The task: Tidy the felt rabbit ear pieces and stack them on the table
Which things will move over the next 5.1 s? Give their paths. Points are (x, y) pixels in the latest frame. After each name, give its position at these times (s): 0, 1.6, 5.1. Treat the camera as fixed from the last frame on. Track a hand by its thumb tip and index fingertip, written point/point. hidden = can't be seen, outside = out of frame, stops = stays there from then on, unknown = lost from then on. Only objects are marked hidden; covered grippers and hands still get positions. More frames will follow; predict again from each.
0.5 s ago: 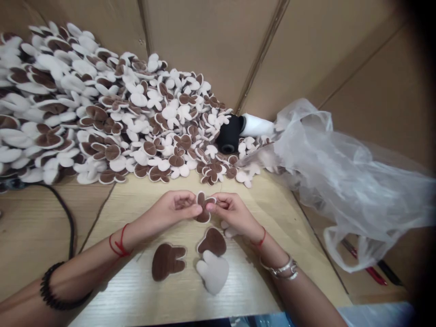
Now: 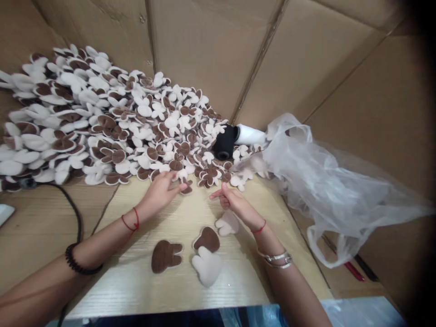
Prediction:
left hand: (187, 183)/(182, 180) (194, 191)/(191, 197) (194, 193)/(191, 196)

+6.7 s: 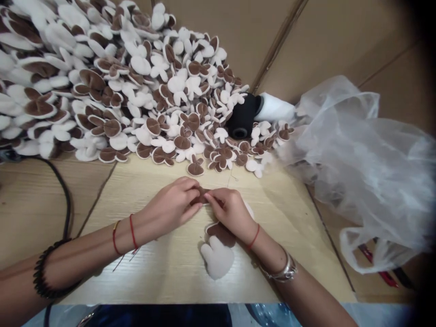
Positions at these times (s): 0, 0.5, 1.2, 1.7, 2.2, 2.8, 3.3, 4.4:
brown and white felt rabbit piece: (201, 195) (206, 194) (212, 178) (210, 181) (211, 218) (209, 206) (209, 201) hidden
left hand: (201, 201)/(200, 201) (199, 194)/(198, 195) (212, 183)/(208, 183) (213, 189)/(208, 184) (212, 210)/(210, 214) (211, 205)/(211, 212) (209, 206)/(207, 209) unknown
right hand: (206, 195)/(205, 207) (207, 192)/(205, 202) (213, 185)/(210, 194) (213, 186)/(215, 200) (212, 193)/(217, 205) (212, 203)/(218, 217) (217, 203)/(225, 215) (224, 191)/(235, 214)

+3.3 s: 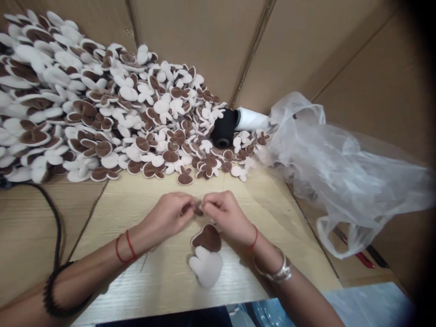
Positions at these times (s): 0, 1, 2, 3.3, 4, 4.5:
brown and white felt rabbit piece: (198, 207) hidden (196, 197) (195, 207) (189, 207) (195, 182)
right hand: (205, 207)/(212, 218) (211, 196)/(222, 216) (204, 192)/(208, 204) (205, 193)/(207, 207) (193, 212)/(205, 218) (201, 187)/(211, 196)

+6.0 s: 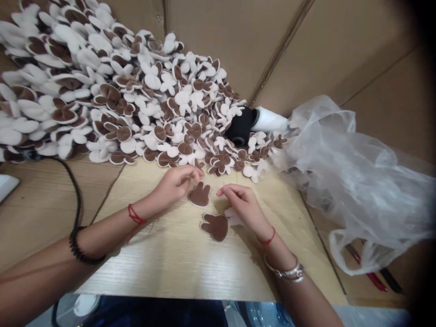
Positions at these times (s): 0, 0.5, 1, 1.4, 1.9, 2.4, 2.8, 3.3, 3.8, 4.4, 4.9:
brown and white felt rabbit piece: (200, 194) (203, 196) (204, 195) (208, 194) (208, 193) (206, 188) (208, 191) (212, 194) (201, 191) (205, 186) (205, 190)
left hand: (197, 183)/(197, 189) (195, 193)/(204, 198) (205, 201)/(203, 201) (203, 195)/(202, 201) (201, 194)/(202, 196) (203, 192)/(202, 193) (207, 197)/(207, 199) (212, 200)/(212, 199) (208, 189)/(206, 197) (202, 188)/(201, 191) (203, 192)/(203, 195)
right hand: (223, 187)/(218, 197) (214, 190)/(208, 197) (210, 194)/(209, 208) (210, 195)/(211, 208) (213, 193)/(207, 199) (206, 196)/(203, 211) (207, 195)/(206, 212) (208, 198)/(206, 213) (210, 200)/(203, 212) (203, 203)/(210, 220) (204, 202)/(215, 219)

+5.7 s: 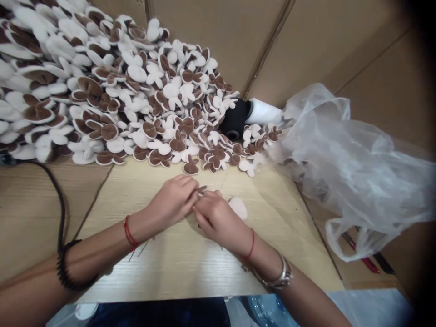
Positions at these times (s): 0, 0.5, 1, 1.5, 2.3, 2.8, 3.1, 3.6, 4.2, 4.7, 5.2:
brown and white felt rabbit piece: (201, 191) (206, 203) (206, 187) (199, 202) (203, 202) (201, 190) (201, 190) (197, 194) (201, 184) (185, 155) (185, 155)
brown and white felt rabbit piece: (211, 226) (211, 226) (211, 226) (211, 226) (211, 226) (211, 226) (211, 226) (211, 226) (211, 226) (213, 225) (203, 215)
left hand: (197, 194)/(196, 197) (211, 202)/(212, 205) (207, 194)/(202, 184) (204, 189)/(200, 200) (205, 191)/(206, 199) (203, 190)/(203, 193) (202, 189)/(203, 196) (203, 191)/(196, 200) (201, 187)/(197, 187) (212, 227)/(219, 217) (208, 217)/(207, 212)
right hand: (197, 206)/(208, 220) (211, 191)/(227, 215) (217, 183)/(221, 199) (204, 193)/(208, 202) (209, 191)/(211, 197) (206, 191)/(211, 197) (204, 195)/(210, 197) (199, 199)/(204, 201) (209, 185)/(208, 192) (231, 172)/(222, 185) (220, 184)/(217, 195)

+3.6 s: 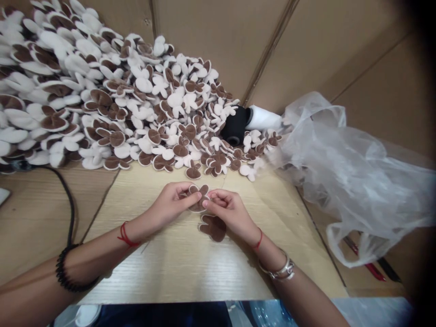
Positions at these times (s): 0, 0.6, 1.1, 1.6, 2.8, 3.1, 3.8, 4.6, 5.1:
brown and white felt rabbit piece: (199, 197) (203, 188) (187, 160) stops
brown and white felt rabbit piece: (214, 227) (214, 227) (214, 228) (205, 218) (201, 205) (204, 201) (195, 190) (201, 191) (201, 192)
left hand: (205, 195)/(198, 204) (203, 190)/(199, 191) (213, 230)/(221, 220) (209, 220)/(209, 215) (198, 205)/(199, 204) (201, 204)/(200, 206) (196, 192)/(192, 197) (202, 195)/(199, 201) (202, 196)/(200, 199)
right hand: (201, 202)/(206, 204) (211, 189)/(210, 195) (232, 176)/(224, 188) (222, 188)/(218, 199) (206, 203)/(209, 219) (216, 190)/(210, 199) (214, 200)/(213, 202) (202, 199)/(201, 204) (202, 200)/(203, 208)

